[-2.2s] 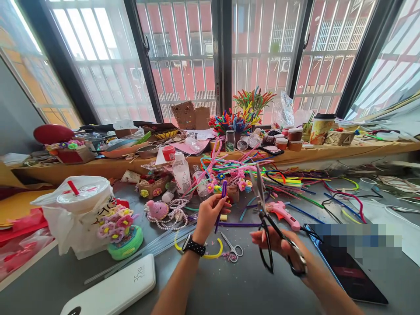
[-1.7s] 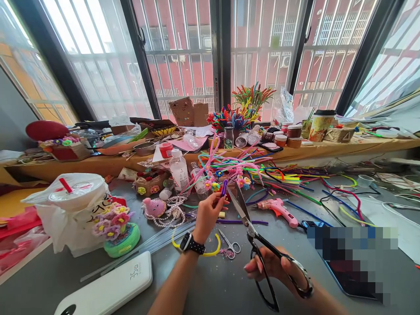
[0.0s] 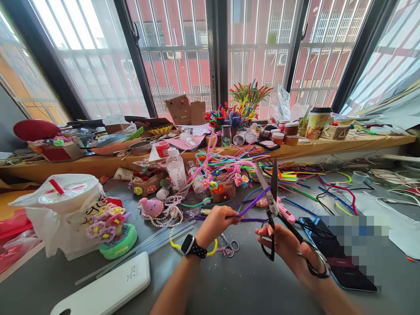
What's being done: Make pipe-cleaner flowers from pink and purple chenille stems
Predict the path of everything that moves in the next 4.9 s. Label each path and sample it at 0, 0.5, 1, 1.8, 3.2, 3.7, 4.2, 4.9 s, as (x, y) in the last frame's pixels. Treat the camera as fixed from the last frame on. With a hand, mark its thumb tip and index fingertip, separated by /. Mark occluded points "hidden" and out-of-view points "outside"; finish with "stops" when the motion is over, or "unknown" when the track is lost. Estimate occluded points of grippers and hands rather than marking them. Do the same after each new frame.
large black-handled scissors: (273, 208) (277, 211) (290, 213) (271, 253) (265, 252) stops
short purple pipe cleaner pieces: (252, 204) (254, 204) (246, 197) (212, 178) (201, 204) (183, 221) (208, 206) (210, 208)
long purple pipe cleaner: (248, 220) (248, 220) (248, 220) (248, 220) (248, 220) (229, 222) (239, 200) (254, 207)
left hand: (239, 219)/(243, 222) (236, 216)/(243, 221) (228, 209)/(234, 210) (197, 191)/(201, 187) (194, 187)/(200, 196) (209, 217)/(210, 214) (211, 211)/(212, 211) (219, 213)/(217, 216)
right hand: (302, 245)/(271, 235) (302, 248)/(274, 244) (283, 231)/(292, 247) (298, 280)/(297, 273) (242, 206)/(239, 209) (257, 221)/(251, 220) (262, 200)/(272, 183) (239, 208)/(238, 209)

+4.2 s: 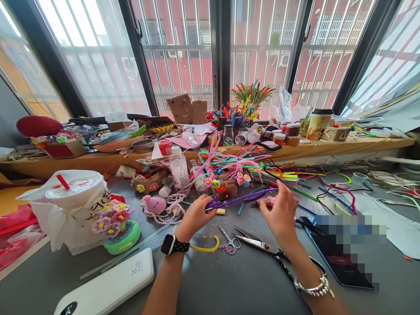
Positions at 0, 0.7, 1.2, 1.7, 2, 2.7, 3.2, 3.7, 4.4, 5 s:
short purple pipe cleaner pieces: (211, 204) (214, 206) (191, 196) (218, 211) (202, 233) (173, 229) (190, 220) (177, 209) (217, 219) (207, 203)
long purple pipe cleaner: (243, 198) (258, 204) (228, 177) (262, 207) (248, 216) (255, 214) (263, 205) (267, 204) (273, 200) (245, 218)
yellow pipe cleaner: (205, 249) (205, 249) (205, 249) (205, 249) (205, 249) (184, 238) (198, 255) stops
left hand: (214, 208)/(215, 208) (222, 211)/(220, 214) (201, 198)/(201, 198) (225, 219)/(222, 222) (202, 255)/(201, 246) (169, 246)/(168, 247) (199, 238)/(194, 227) (176, 218)/(177, 218) (228, 225)/(225, 234) (223, 207)/(221, 207)
right hand: (264, 198)/(275, 182) (242, 206)/(241, 207) (225, 241)/(219, 231) (245, 206)/(237, 209) (244, 206)/(242, 222) (250, 201)/(249, 217) (256, 198)/(254, 213) (257, 198)/(256, 213) (267, 193)/(260, 203) (257, 197)/(246, 202)

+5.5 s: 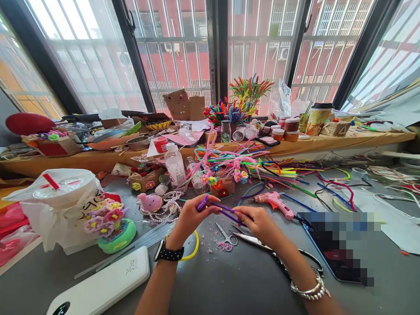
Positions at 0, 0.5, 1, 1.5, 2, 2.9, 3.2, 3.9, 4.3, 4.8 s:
large black-handled scissors: (264, 246) (264, 246) (264, 246) (264, 246) (264, 246) (264, 246) (264, 246) (264, 246) (264, 246) (266, 257)
short purple pipe cleaner pieces: (203, 204) (204, 204) (197, 207) (210, 216) (209, 221) (210, 221) (211, 221) (204, 213) (195, 207) (193, 206)
long purple pipe cleaner: (228, 213) (228, 215) (242, 204) (253, 205) (253, 208) (252, 208) (252, 208) (230, 191) (212, 170) (208, 169)
left hand: (219, 208)/(219, 202) (218, 207)/(218, 208) (218, 201)/(216, 206) (233, 220)/(229, 227) (231, 228)/(225, 236) (230, 226)/(223, 235) (231, 226)/(223, 234) (222, 207)/(220, 217) (212, 198)/(213, 202) (210, 196)/(210, 201)
right hand: (237, 213)/(229, 213) (237, 216)/(229, 216) (240, 215)/(239, 192) (253, 202)/(251, 203) (266, 199)/(262, 199) (277, 192)/(269, 190) (272, 192)/(263, 190) (275, 199)/(270, 198) (310, 291)/(291, 265) (311, 285)/(295, 271)

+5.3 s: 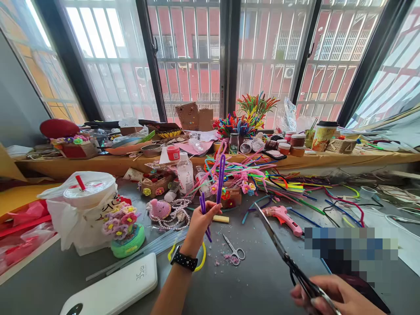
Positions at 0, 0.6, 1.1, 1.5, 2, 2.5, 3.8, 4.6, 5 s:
large black-handled scissors: (281, 249) (264, 211) (269, 218) (269, 219) (287, 210) (283, 209) (288, 210) (286, 254) (299, 258)
short purple pipe cleaner pieces: (204, 213) (204, 211) (210, 209) (215, 210) (226, 222) (214, 216) (217, 217) (208, 211) (214, 215)
long purple pipe cleaner: (220, 179) (221, 181) (231, 186) (238, 191) (257, 213) (248, 206) (248, 208) (239, 196) (246, 203)
left hand: (222, 205)/(219, 211) (221, 205)/(218, 211) (227, 210)/(224, 214) (232, 214)/(229, 218) (240, 230)/(236, 234) (228, 219)/(225, 223) (225, 218)/(222, 221) (224, 215)/(223, 221) (229, 220)/(227, 227)
right hand: (310, 295)/(291, 289) (269, 246)/(259, 236) (302, 273)/(262, 259) (304, 276)/(263, 260) (319, 265)/(273, 249) (307, 255)/(272, 244) (287, 231)/(286, 246) (303, 284)/(307, 280) (262, 225)/(258, 222)

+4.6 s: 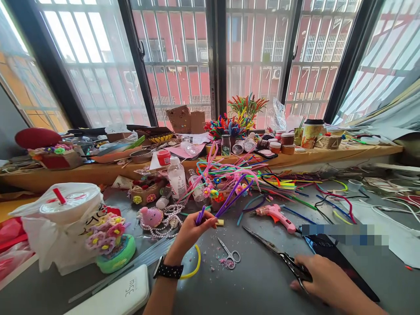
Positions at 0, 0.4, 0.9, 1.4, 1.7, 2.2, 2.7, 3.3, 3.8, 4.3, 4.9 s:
large black-handled scissors: (280, 254) (288, 258) stops
short purple pipe cleaner pieces: (200, 216) (207, 220) (213, 222) (221, 224) (220, 222) (219, 220) (219, 220) (218, 221) (214, 217) (218, 220) (215, 218)
long purple pipe cleaner: (232, 198) (239, 205) (247, 219) (251, 222) (250, 222) (239, 221) (238, 229) stops
left hand: (217, 219)/(216, 226) (222, 223)/(221, 231) (221, 224)/(218, 234) (232, 229)/(232, 229) (232, 228)/(232, 229) (233, 223)/(233, 216) (230, 222)/(232, 219) (229, 223)/(230, 224) (229, 223)/(229, 226) (229, 223)/(230, 227) (226, 220)/(228, 226)
right hand: (299, 282)/(303, 278) (255, 226)/(251, 224) (249, 216)/(246, 218) (253, 218)/(248, 219) (256, 216)/(249, 212) (249, 224)/(245, 224) (246, 231)/(240, 231) (244, 231)/(237, 228) (241, 238)/(237, 228) (242, 235)/(239, 232) (243, 232)/(241, 232)

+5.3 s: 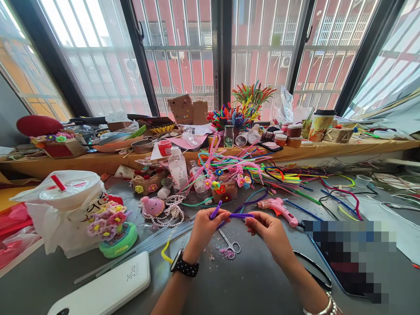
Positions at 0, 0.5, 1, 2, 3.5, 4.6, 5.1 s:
short purple pipe cleaner pieces: (216, 211) (226, 222) (210, 213) (203, 218) (219, 217) (216, 211) (212, 212)
long purple pipe cleaner: (241, 215) (242, 230) (223, 235) (237, 209) (242, 232) (237, 219) (246, 207)
left hand: (230, 212)/(231, 218) (242, 229)/(241, 240) (220, 203)/(223, 212) (212, 199)/(220, 205) (237, 221)/(238, 219) (231, 213)/(230, 221) (223, 204)/(231, 206)
right hand: (248, 218)/(245, 220) (249, 217)/(246, 219) (227, 244)/(224, 245) (264, 208)/(262, 208) (244, 224)/(235, 226) (243, 224)/(238, 222) (257, 211)/(250, 204)

